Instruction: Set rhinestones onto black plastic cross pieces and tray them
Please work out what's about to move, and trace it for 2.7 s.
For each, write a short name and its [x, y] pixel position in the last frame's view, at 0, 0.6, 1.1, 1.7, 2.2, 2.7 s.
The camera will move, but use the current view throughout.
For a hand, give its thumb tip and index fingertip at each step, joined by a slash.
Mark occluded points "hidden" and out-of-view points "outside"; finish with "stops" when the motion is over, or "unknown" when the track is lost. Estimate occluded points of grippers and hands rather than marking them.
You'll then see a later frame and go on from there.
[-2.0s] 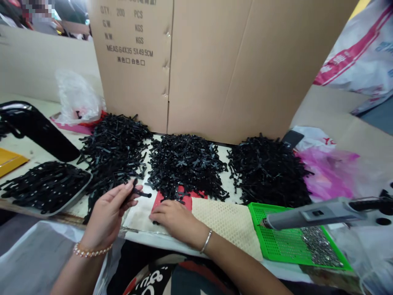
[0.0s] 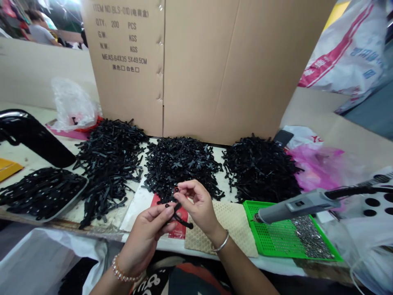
black plastic cross piece: [177, 215] [180, 218] [182, 225] [182, 223] [181, 217] [181, 216]
left hand: [174, 211]/[173, 209] [181, 216]/[183, 213] [185, 221]/[183, 220] [184, 221]/[181, 222] [185, 217]/[183, 216] [183, 213]/[181, 210]
right hand: [178, 196]/[178, 187] [180, 205]/[173, 195] [181, 203]/[175, 192] [182, 206]/[176, 195] [184, 209]/[177, 194] [185, 208]/[178, 192]

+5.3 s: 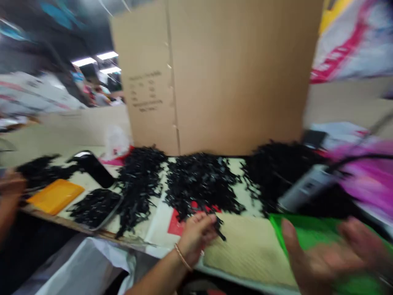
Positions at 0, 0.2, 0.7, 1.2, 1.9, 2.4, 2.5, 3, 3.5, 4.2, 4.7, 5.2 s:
black plastic cross piece: [217, 226] [228, 234] [261, 241] [263, 243] [264, 244] [264, 244] [264, 244] [265, 244] [264, 247] stops
grey corded electric screwdriver: [305, 188] [304, 196] [349, 209] [337, 194] [334, 197] [325, 195] [325, 195] [321, 195] [355, 197] [306, 198] [306, 199] [300, 201]
left hand: [218, 220]/[209, 227] [232, 229]/[224, 231] [263, 238]/[259, 241] [268, 242]/[261, 243] [273, 244]/[261, 246] [272, 244]/[261, 246] [272, 243]/[261, 245] [273, 243]/[263, 247] stops

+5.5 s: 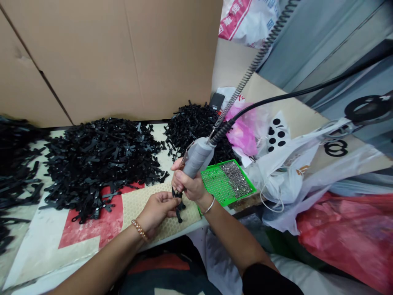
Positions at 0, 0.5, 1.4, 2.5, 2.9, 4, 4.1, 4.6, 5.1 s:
grey corded electric screwdriver: [195, 161] [237, 146] [220, 146] [237, 145] [212, 173] [212, 176] [213, 176] [209, 178] [201, 182]
right hand: [176, 173]/[171, 169] [213, 149]/[210, 144] [204, 151]/[202, 148] [213, 148]/[212, 140] [192, 180]/[186, 171] [190, 182]/[184, 173] [191, 181]/[185, 173] [188, 183]/[186, 174] [182, 191]/[179, 184]

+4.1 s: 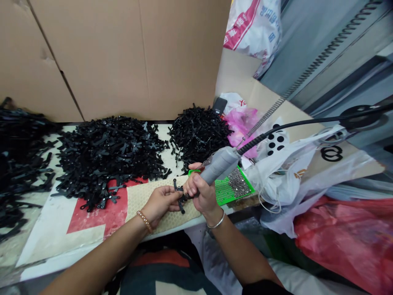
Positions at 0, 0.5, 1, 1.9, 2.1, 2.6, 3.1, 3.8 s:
grey corded electric screwdriver: [215, 168] [211, 169] [204, 173] [212, 127] stops
right hand: [193, 176]/[188, 169] [190, 177]/[188, 170] [184, 185]/[182, 179] [186, 184]/[181, 177] [178, 170]/[168, 167] [186, 169]/[184, 168] [183, 159]/[180, 159] [175, 166]/[174, 159]

